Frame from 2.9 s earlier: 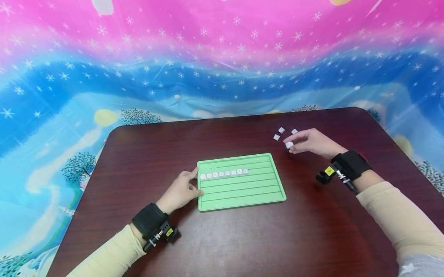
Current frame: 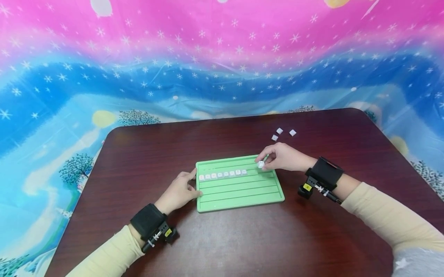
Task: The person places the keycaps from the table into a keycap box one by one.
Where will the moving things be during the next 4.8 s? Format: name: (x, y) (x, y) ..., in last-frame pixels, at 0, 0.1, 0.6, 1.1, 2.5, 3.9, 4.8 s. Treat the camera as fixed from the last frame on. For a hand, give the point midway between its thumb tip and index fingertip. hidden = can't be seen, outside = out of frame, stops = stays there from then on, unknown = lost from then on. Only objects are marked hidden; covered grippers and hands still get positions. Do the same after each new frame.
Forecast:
small white keycap: (261, 164) (260, 165) (256, 166) (253, 169) stops
right hand: (263, 167) (262, 167) (259, 168) (254, 172) (252, 173) (259, 168) (289, 131)

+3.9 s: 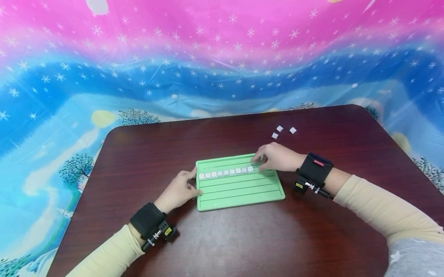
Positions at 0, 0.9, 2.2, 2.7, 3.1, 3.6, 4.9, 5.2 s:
small white keycap: (293, 130) (293, 130) (292, 131) (295, 131) (295, 133) (291, 136) (278, 152) (274, 157)
right hand: (259, 167) (290, 128) (296, 131) (299, 130) (298, 133) (294, 137) (281, 153) (277, 158)

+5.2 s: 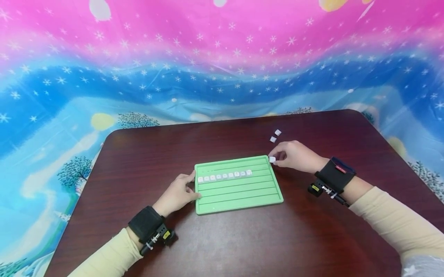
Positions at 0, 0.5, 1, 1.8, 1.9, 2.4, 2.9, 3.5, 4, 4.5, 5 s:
small white keycap: (272, 160) (267, 164) (260, 169) (255, 171) stops
right hand: (275, 161) (269, 167) (264, 170) (258, 174) (258, 174) (257, 175) (258, 174) (258, 174) (260, 170) (264, 151) (275, 141)

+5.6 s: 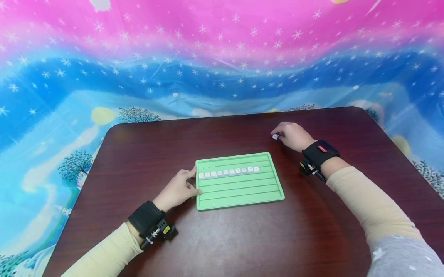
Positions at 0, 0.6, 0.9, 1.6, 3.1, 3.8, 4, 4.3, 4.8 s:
small white keycap: (275, 136) (275, 137) (275, 137) (277, 135) (278, 145) (274, 155) (274, 155) (271, 158) (266, 164)
right hand: (279, 135) (278, 136) (277, 137) (278, 136) (282, 147) (278, 157) (277, 157) (275, 159) (269, 166)

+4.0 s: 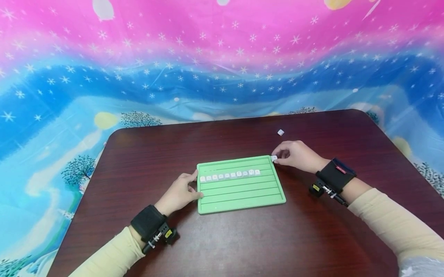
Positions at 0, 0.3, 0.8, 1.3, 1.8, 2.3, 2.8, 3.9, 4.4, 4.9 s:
small white keycap: (274, 158) (271, 160) (267, 167) (263, 172) stops
right hand: (277, 160) (275, 162) (270, 169) (266, 174) (265, 174) (265, 175) (265, 174) (268, 169) (275, 146) (282, 134)

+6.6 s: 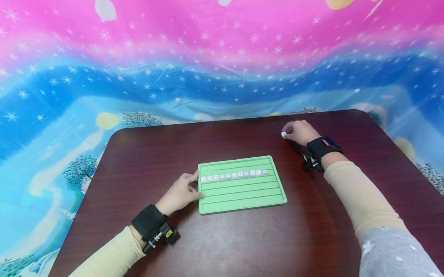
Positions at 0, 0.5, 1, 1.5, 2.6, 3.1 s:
small white keycap: (284, 134) (283, 137) (278, 147) (273, 160) (270, 171) (270, 171)
right hand: (287, 134) (287, 138) (282, 148) (276, 162) (273, 174) (273, 174)

